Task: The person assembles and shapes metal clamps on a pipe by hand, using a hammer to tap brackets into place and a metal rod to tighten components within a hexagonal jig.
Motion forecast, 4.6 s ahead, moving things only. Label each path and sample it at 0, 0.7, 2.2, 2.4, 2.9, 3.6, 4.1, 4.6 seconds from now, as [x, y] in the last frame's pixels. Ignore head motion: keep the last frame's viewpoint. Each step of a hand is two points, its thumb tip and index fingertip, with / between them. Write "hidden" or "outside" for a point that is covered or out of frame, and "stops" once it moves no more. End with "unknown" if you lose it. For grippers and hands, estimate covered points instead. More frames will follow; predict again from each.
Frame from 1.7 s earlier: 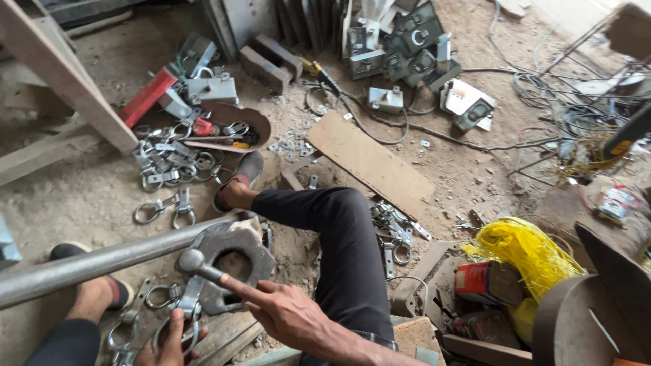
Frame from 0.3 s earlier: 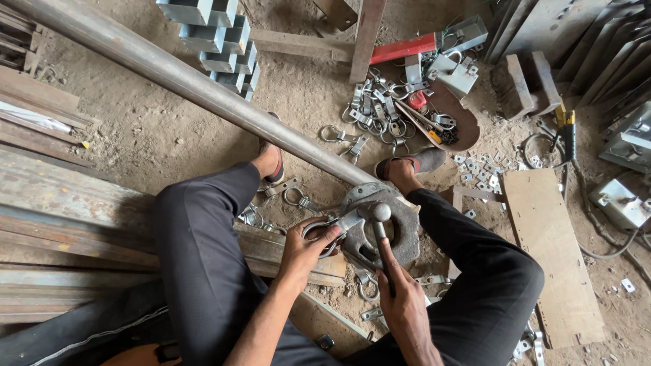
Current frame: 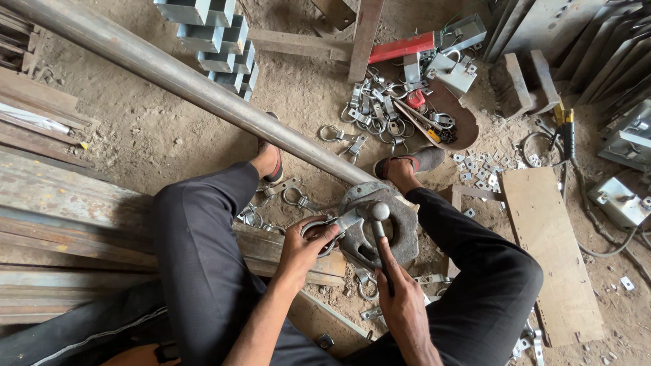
ball-peen hammer: [380, 237] [419, 216] [421, 243] [422, 243] [422, 242] [409, 222] [394, 217] [375, 235]
left hand: [337, 229]/[335, 224] [337, 226]/[334, 221] [345, 238]/[336, 218] [336, 234]/[334, 215] [326, 245]/[325, 206] [325, 242]/[328, 203] [327, 244]/[328, 205] [320, 239]/[321, 205]
right hand: [378, 272]/[385, 238] [409, 261]/[423, 223] [412, 277]/[431, 247] [412, 277]/[432, 246] [412, 277]/[431, 245] [400, 266]/[409, 229] [388, 259]/[390, 225] [382, 275]/[388, 239]

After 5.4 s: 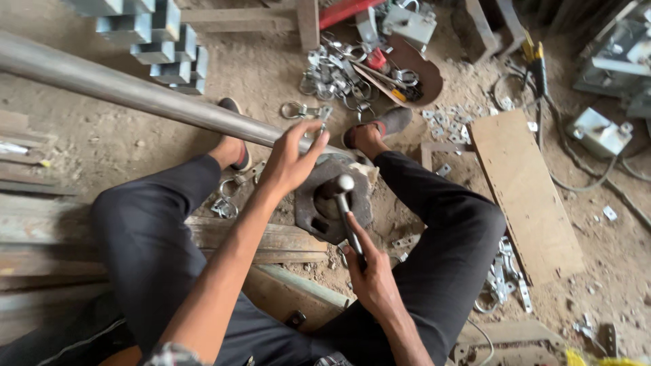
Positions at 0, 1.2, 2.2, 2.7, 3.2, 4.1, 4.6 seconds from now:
ball-peen hammer: [346, 213] [323, 295] [378, 231] stops
steel chisel: hidden [373, 171] [388, 196] [399, 213] [414, 237] [476, 223] [387, 219]
small flat metal piece: hidden hidden hidden hidden hidden [282, 195] [289, 171]
left hand: [327, 135]/[319, 121] [317, 246]/[294, 213] [305, 285]/[300, 269] [301, 290]/[303, 291] [310, 293]/[316, 282] [279, 199]/[283, 196] [280, 173]/[290, 172]
right hand: [343, 249]/[351, 211] [363, 197]/[369, 188] [396, 192]/[398, 195] [403, 223]/[394, 219] [386, 259]/[392, 246] [464, 220]/[454, 216] [347, 223]/[371, 216]

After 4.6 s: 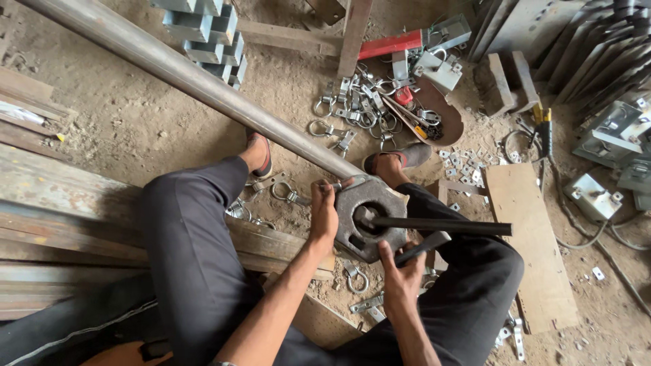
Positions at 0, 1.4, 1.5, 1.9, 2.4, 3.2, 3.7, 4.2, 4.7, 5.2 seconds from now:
ball-peen hammer: [422, 224] [412, 194] [414, 194] [418, 195] [421, 189] stops
steel chisel: [422, 247] [427, 215] [429, 215] [431, 217] [428, 212] [424, 215] [423, 212] [422, 211] [425, 213] [425, 216]
small flat metal piece: [334, 186] [319, 199] [320, 198] [316, 194] [311, 188] hidden hidden hidden hidden hidden
left hand: [325, 186]/[334, 187] [315, 202]/[317, 195] [317, 201]/[321, 194] [320, 196]/[325, 190] [307, 189]/[308, 191] [291, 365]/[298, 356] [328, 353]/[322, 339] outside/[310, 358] outside outside
right hand: [384, 245]/[405, 243] [395, 224]/[406, 216] [397, 224]/[406, 218] [399, 225]/[408, 217] [400, 220]/[408, 215] [396, 221]/[404, 212] [396, 219]/[404, 203] [395, 220]/[404, 212] stops

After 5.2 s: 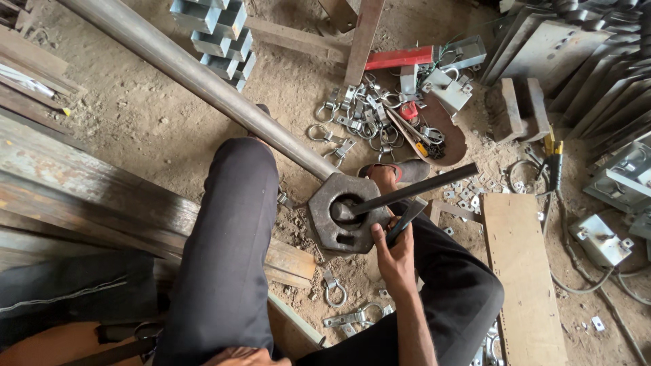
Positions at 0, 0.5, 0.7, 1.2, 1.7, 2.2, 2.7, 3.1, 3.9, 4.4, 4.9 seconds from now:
small flat metal piece: hidden hidden hidden hidden hidden [336, 269] [306, 244] stops
left hand: outside outside outside [269, 360]/[264, 352] [268, 364]/[259, 358] [343, 278]/[349, 270] [310, 253]/[312, 244] [307, 249]/[308, 237] [307, 247]/[307, 235] [307, 248]/[308, 238] [308, 250]/[307, 244]

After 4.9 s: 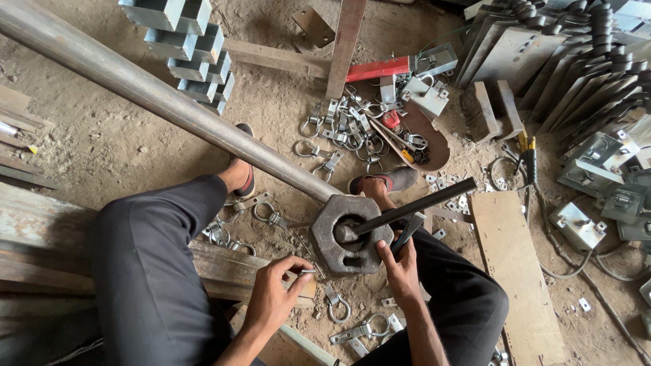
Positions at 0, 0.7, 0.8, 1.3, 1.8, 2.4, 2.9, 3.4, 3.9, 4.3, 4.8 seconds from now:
steel chisel: [406, 234] [404, 231] [404, 231] [408, 228] [417, 232] [393, 255] [376, 247] [373, 243] [368, 244] [365, 242] [363, 249]
small flat metal piece: [307, 270] [308, 270] [309, 271] [342, 264] [349, 252] [353, 246] hidden hidden hidden hidden hidden
left hand: [310, 276]/[308, 270] [311, 277]/[310, 269] [311, 277]/[310, 268] [341, 271]/[339, 255] [351, 257]/[350, 235] [326, 242]/[337, 229] [324, 243]/[337, 225] [326, 242]/[339, 226] [324, 242]/[338, 226] [333, 241]/[345, 225] [361, 255]/[367, 238]
right hand: [380, 243]/[387, 230] [378, 238]/[385, 234] [378, 238]/[385, 234] [379, 237]/[386, 230] [408, 234]/[401, 227] [394, 261]/[402, 238] [379, 253]/[379, 231] [377, 250]/[377, 228] [372, 248]/[371, 227] [368, 247]/[368, 229] [397, 246]/[387, 200]

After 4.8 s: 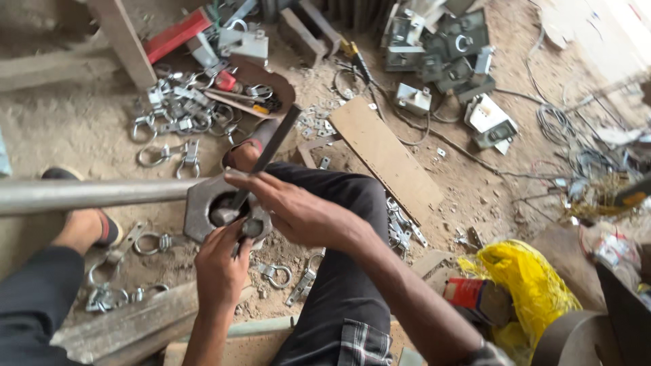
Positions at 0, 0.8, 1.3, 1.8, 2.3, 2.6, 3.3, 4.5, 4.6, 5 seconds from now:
ball-peen hammer: [259, 166] [273, 183] [275, 176] [276, 185] [286, 191] [332, 200] [361, 221] [325, 215] [336, 219] [331, 216]
steel chisel: [247, 232] [245, 244] [261, 221] [270, 231] [217, 236] [212, 216] [243, 209] [248, 216] [246, 215] [246, 208]
left hand: [251, 238]/[245, 220] [253, 241]/[247, 224] [260, 226]/[256, 214] [266, 234]/[262, 223] [233, 231]/[227, 221] [229, 216]/[226, 208] [260, 209]/[244, 196] [258, 218]/[247, 207] [258, 218]/[246, 206] [256, 211]/[244, 203]
right hand: [268, 214]/[229, 177] [251, 206]/[268, 190] [251, 196]/[265, 168] [256, 202]/[278, 181] [282, 185]/[299, 187] [339, 206]/[333, 224] [372, 228]/[356, 243] [329, 239]/[336, 239] [323, 245]/[328, 241] [323, 244]/[329, 243]

